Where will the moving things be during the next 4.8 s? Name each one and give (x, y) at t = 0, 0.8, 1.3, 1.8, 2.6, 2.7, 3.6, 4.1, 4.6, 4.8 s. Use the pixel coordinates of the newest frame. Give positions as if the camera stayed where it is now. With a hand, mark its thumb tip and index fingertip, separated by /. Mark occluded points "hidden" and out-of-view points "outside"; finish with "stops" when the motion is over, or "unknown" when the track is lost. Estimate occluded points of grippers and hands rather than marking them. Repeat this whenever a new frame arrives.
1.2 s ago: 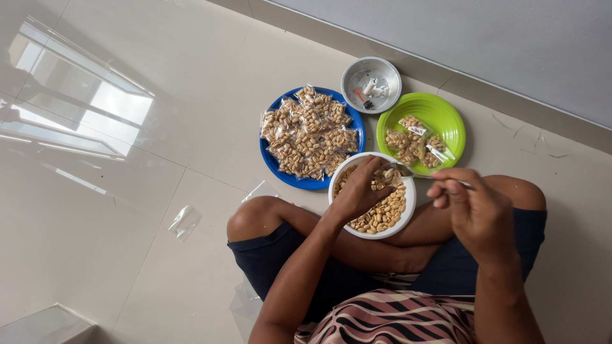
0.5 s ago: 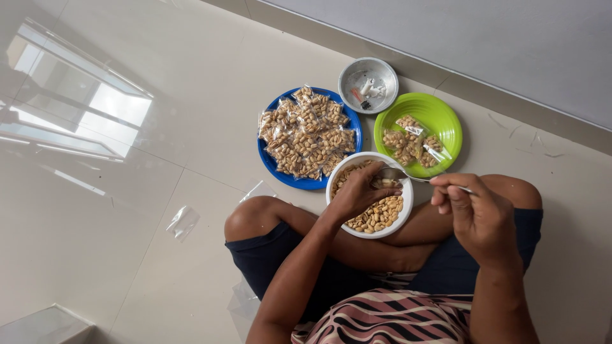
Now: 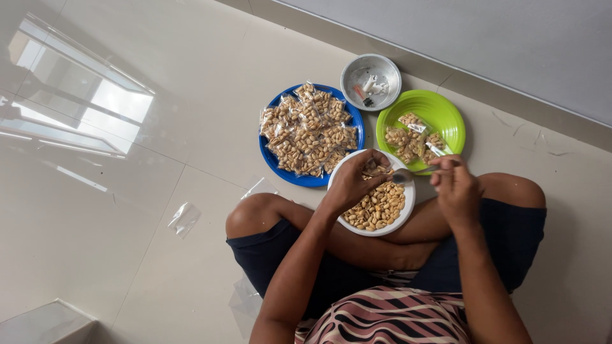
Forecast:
metal spoon: (426, 173) (444, 174) (441, 176) (438, 191) (429, 193) (426, 192) (407, 183) (413, 178) stops
small clear bag of peanuts: (376, 171) (370, 171) (385, 178) (384, 184) (387, 193) (385, 194) (382, 173) (383, 172) (379, 180) (378, 183)
left hand: (394, 181)/(389, 163) (381, 179)/(380, 169) (389, 194)/(387, 173) (387, 199)/(381, 189) (393, 210)/(400, 193) (391, 210)/(398, 195) (397, 186)/(403, 161) (398, 181)/(399, 161) (385, 179)/(383, 180) (379, 184)/(380, 177)
right hand: (449, 159)/(435, 164) (488, 152)/(468, 162) (473, 181)/(454, 175) (474, 209)/(451, 192) (456, 192)/(438, 189) (452, 191)/(433, 190) (427, 174)/(426, 173) (387, 191)/(394, 167) (386, 182)/(386, 181) (382, 188)/(383, 188)

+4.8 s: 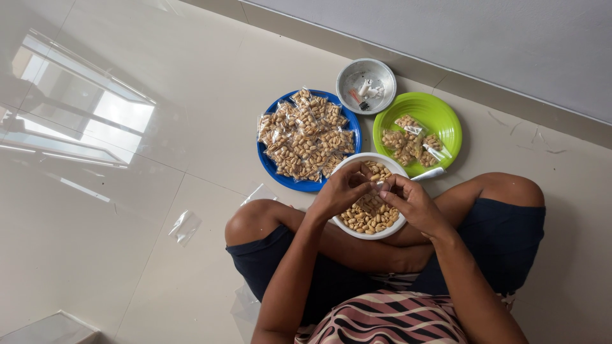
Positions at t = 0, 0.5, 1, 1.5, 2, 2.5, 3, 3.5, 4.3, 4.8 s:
small clear bag of peanuts: (375, 186) (373, 189) (375, 190) (389, 195) (381, 193) (385, 194) (383, 179) (388, 186) (391, 192) (383, 191)
left hand: (375, 188)/(377, 180) (381, 191)/(379, 182) (389, 186)/(381, 181) (397, 193)/(388, 186) (392, 189)/(383, 182) (390, 190)/(388, 180) (373, 172)/(370, 168) (384, 183)/(378, 159) (393, 186)/(389, 181) (392, 189)/(389, 183)
right hand: (379, 192)/(380, 192) (378, 189)/(380, 188) (373, 193)/(369, 189) (371, 204)/(368, 204) (386, 197)/(380, 185) (390, 186)/(391, 181) (377, 188)/(386, 158) (381, 193)/(375, 174) (374, 202)/(374, 195) (389, 184)/(392, 186)

